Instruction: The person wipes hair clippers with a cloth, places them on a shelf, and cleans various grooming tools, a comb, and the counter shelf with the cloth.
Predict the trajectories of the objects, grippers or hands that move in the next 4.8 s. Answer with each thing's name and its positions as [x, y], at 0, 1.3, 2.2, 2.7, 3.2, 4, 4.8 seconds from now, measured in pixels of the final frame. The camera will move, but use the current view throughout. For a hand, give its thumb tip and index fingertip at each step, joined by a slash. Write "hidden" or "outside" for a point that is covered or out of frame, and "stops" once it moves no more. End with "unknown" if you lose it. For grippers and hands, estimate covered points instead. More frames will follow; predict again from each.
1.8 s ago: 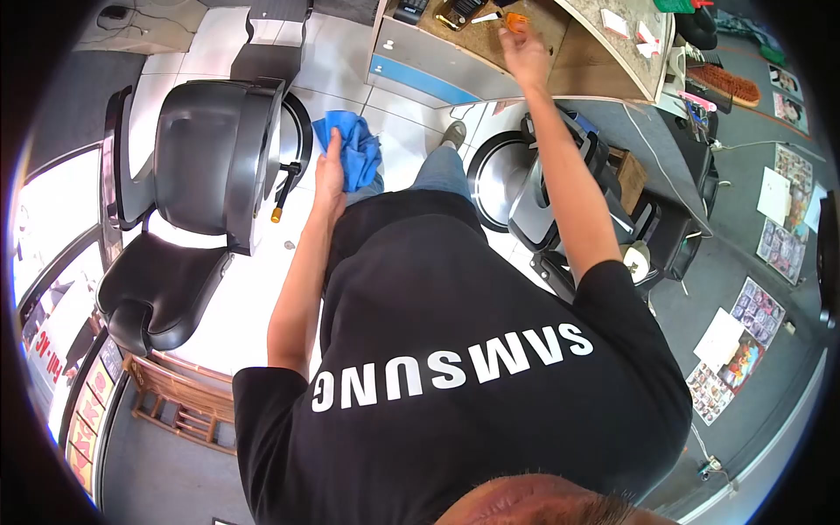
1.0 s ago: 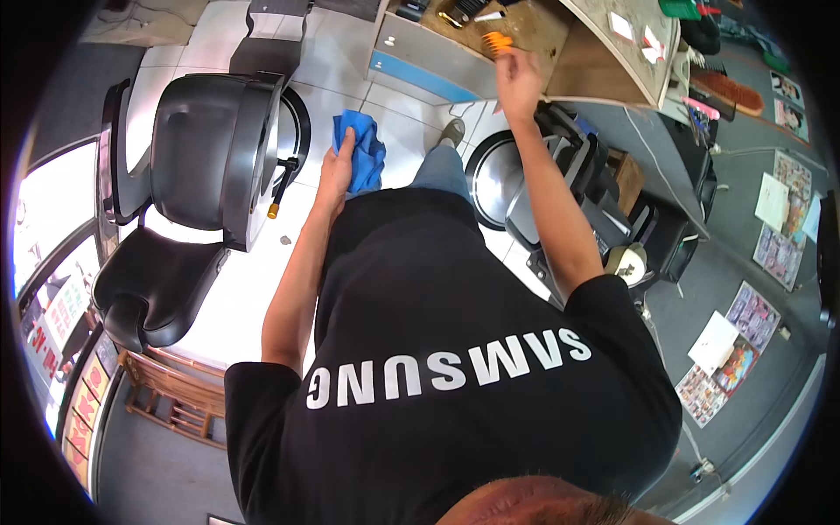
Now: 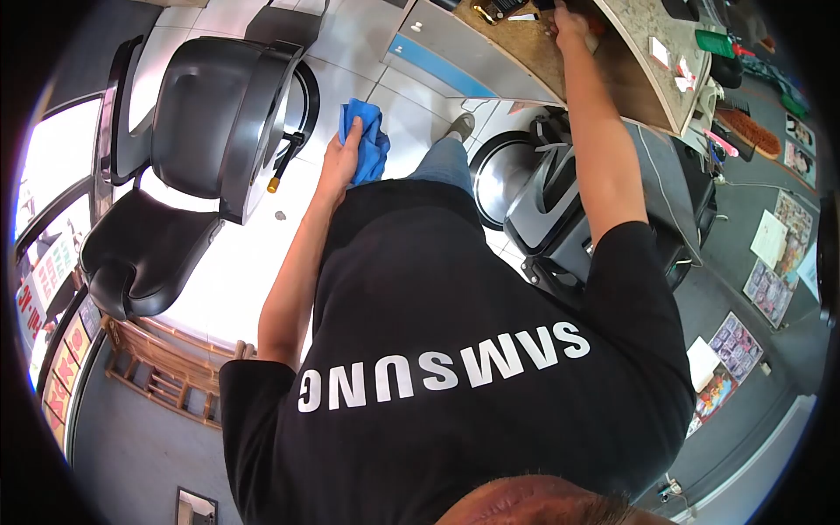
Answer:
blue cloth: [366, 138] [375, 136] [370, 140] [381, 129] [380, 137] [371, 131] [360, 140]
small white brush: [522, 17] [522, 17] [589, 43] [580, 55] [571, 66] stops
black hair clipper: hidden hidden [573, 47] [592, 42] stops
left hand: [358, 116]/[372, 130] [371, 115]/[379, 124] [366, 119]/[374, 128] [383, 106]/[387, 117] [378, 118]/[380, 128] [371, 108]/[374, 118] [356, 122]/[358, 129]
right hand: [554, 6]/[562, 8] [569, 41]/[599, 42] [579, 45]/[589, 40] [560, 51]/[569, 43] outside/[527, 6] [597, 9]/[618, 15] outside

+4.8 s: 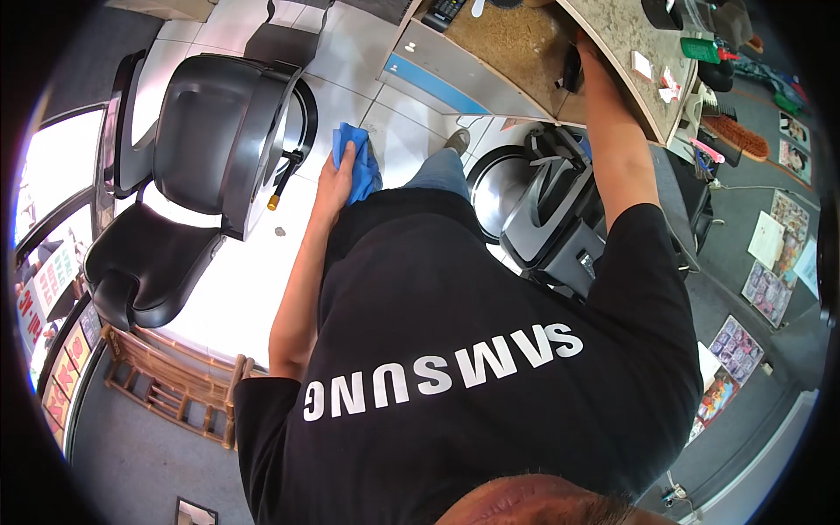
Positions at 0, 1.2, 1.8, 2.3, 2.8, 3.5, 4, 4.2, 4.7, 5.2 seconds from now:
blue cloth: [357, 160] [531, 61] [571, 48] [554, 29] [551, 25] [523, 66] [504, 57] [546, 69] [513, 61] [549, 46]
left hand: [352, 143]/[354, 150] [375, 122]/[384, 119] [334, 156]/[347, 157] [314, 162]/[327, 163] [317, 166]/[327, 168] [312, 158]/[323, 158] [250, 134]/[229, 129] [260, 140]/[232, 138] [276, 141]/[229, 137] [271, 147]/[230, 139]
right hand: [582, 9]/[602, 7] [544, 60]/[546, 53] [601, 52]/[599, 44] [549, 32]/[569, 30] [547, 32]/[569, 28] [537, 66]/[536, 51] [523, 62]/[516, 44] [538, 79]/[537, 63] [509, 74]/[508, 58] [528, 53]/[538, 44]

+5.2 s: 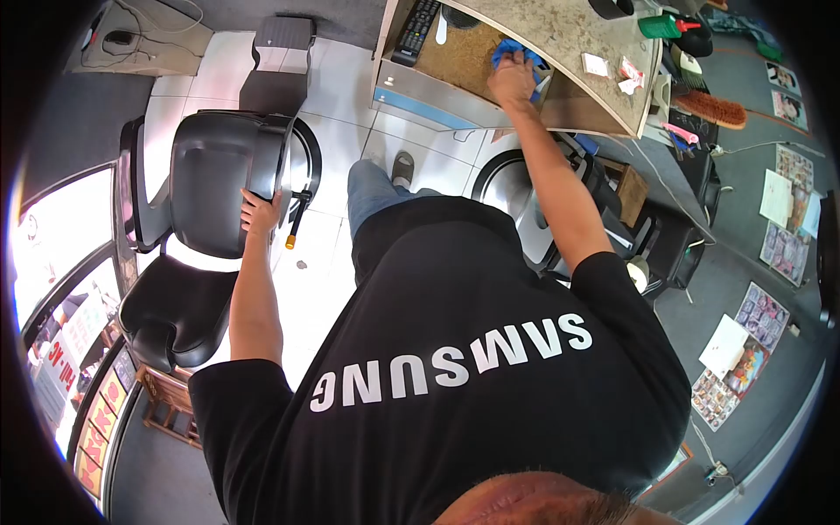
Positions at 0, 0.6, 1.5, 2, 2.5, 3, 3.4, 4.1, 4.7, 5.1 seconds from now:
blue cloth: [514, 56] [476, 83] [452, 116] [464, 99] [469, 59] [537, 76] [504, 63] [456, 79] [451, 115] [438, 128]
right hand: [496, 68]/[505, 57] [484, 87]/[484, 73] [456, 94]/[449, 85] [460, 54]/[461, 59] [473, 22]/[486, 25] [552, 43]/[577, 46] [518, 42]/[531, 39] [455, 66]/[451, 62] [432, 81]/[443, 70] [434, 85]/[438, 93]

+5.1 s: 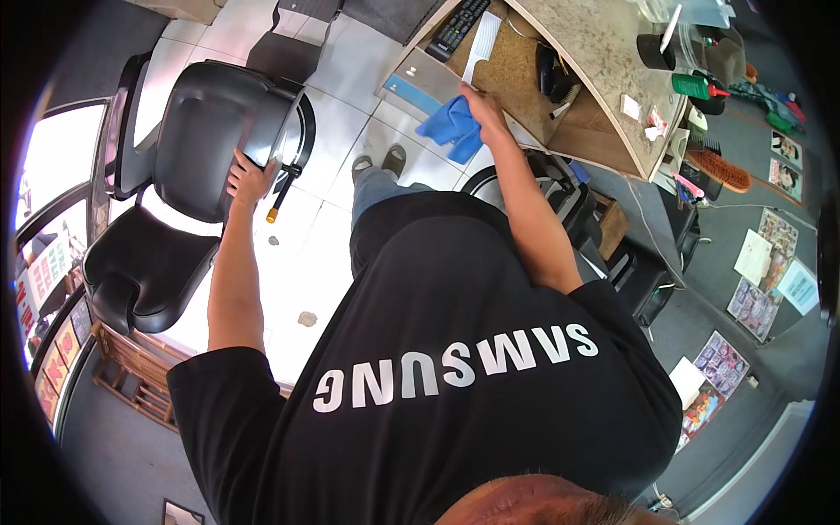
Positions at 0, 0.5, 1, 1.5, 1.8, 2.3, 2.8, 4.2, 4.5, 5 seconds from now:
blue cloth: [453, 129] [453, 165] [403, 242] [465, 182] [544, 119] [505, 85] [463, 89] [493, 62] [455, 94] [510, 101]
white comb: [482, 47] [494, 83] [406, 175] [355, 130] [343, 143] [392, 133] [401, 117] [387, 128] [387, 123] [393, 123]
left hand: [274, 163]/[235, 151] [275, 162]/[234, 149] [303, 159]/[276, 143] [342, 169]/[350, 179] [326, 173]/[330, 191] [370, 164]/[368, 182] [369, 144]/[360, 163] [348, 149]/[341, 169] [353, 148]/[346, 168] [357, 146]/[348, 163]
right hand: [461, 85]/[461, 95] [474, 133]/[463, 136] [414, 212]/[405, 212] [479, 169]/[488, 163] [523, 120]/[535, 116] [520, 53]/[526, 50] [486, 92]/[479, 82] [499, 45]/[503, 44] [459, 97]/[457, 87] [481, 93]/[486, 92]

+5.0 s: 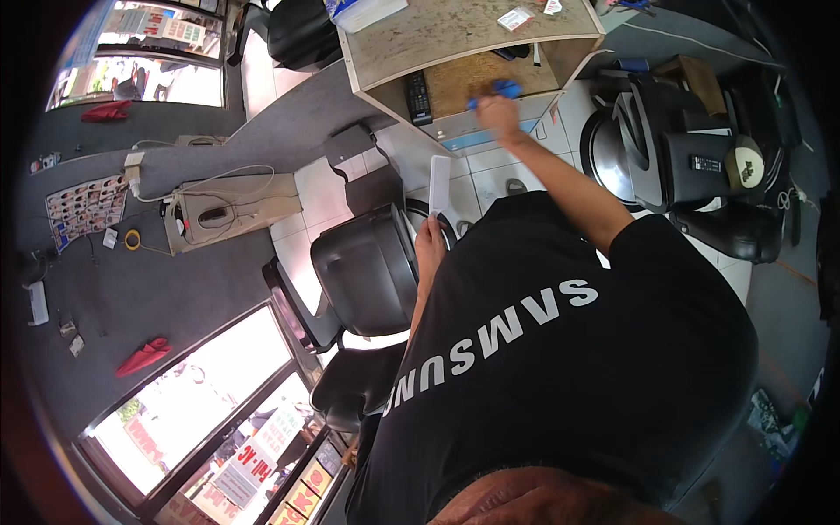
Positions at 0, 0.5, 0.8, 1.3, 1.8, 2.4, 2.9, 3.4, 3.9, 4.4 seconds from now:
blue cloth: [500, 91] [537, 84] [453, 134] [480, 182] [501, 165] [670, 88] [480, 159] [451, 133] [431, 173] [497, 143]
white comb: [438, 186] [426, 194] [442, 190] [421, 184] [464, 145] [642, 29] [403, 140] [444, 178] [433, 176] [421, 173]
left hand: [433, 217]/[442, 230] [425, 224]/[436, 236] [433, 222]/[443, 233] [421, 217]/[432, 230] [424, 208]/[431, 228] [440, 209]/[437, 200] [421, 169]/[429, 176] [445, 200]/[450, 208] [442, 197]/[443, 206] [438, 201]/[431, 200]
right hand: [479, 107]/[482, 103] [532, 87]/[536, 88] [454, 118]/[455, 111] [456, 158]/[455, 163] [474, 128]/[477, 140] [687, 24]/[675, 45] [479, 109]/[467, 129] [456, 153]/[449, 138] [456, 188]/[438, 174] [499, 139]/[496, 126]

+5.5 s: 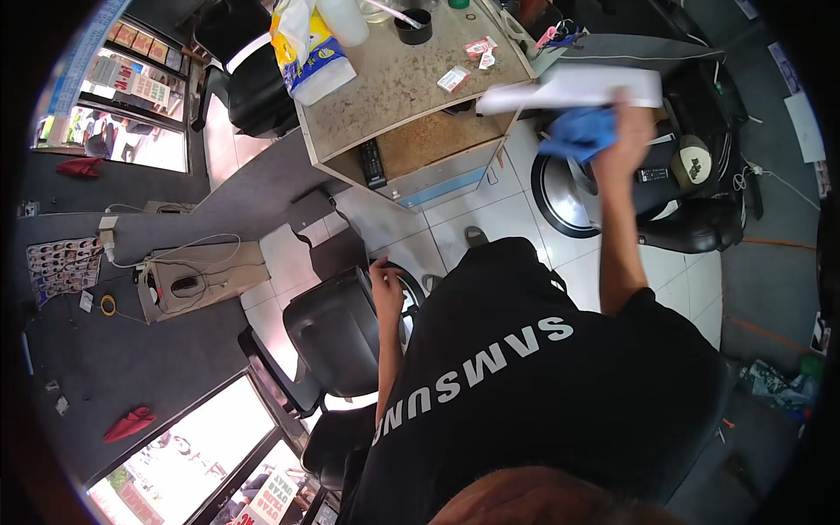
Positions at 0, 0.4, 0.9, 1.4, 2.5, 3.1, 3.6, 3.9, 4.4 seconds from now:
blue cloth: [579, 133] [606, 59] [610, 83] [431, 251] [414, 158] [410, 139] [442, 125] [457, 118] [451, 116]
white comb: [577, 91] [599, 15] hidden hidden hidden hidden hidden hidden hidden
black remote control: [373, 164] [373, 164] [373, 164] [373, 164] [373, 164] [391, 150] [420, 138] [443, 137] [444, 133]
left hand: [391, 266]/[391, 263] [407, 255]/[401, 247] [414, 268]/[407, 260] [384, 248]/[403, 246] [385, 323]/[356, 335] stops
right hand: [611, 99]/[598, 98] [627, 13]/[625, 18] [606, 27]/[606, 37] [398, 238]/[396, 222] [377, 152]/[382, 153] [377, 153]/[397, 141] [402, 125]/[414, 122] [422, 132]/[436, 120] [407, 127]/[421, 105]

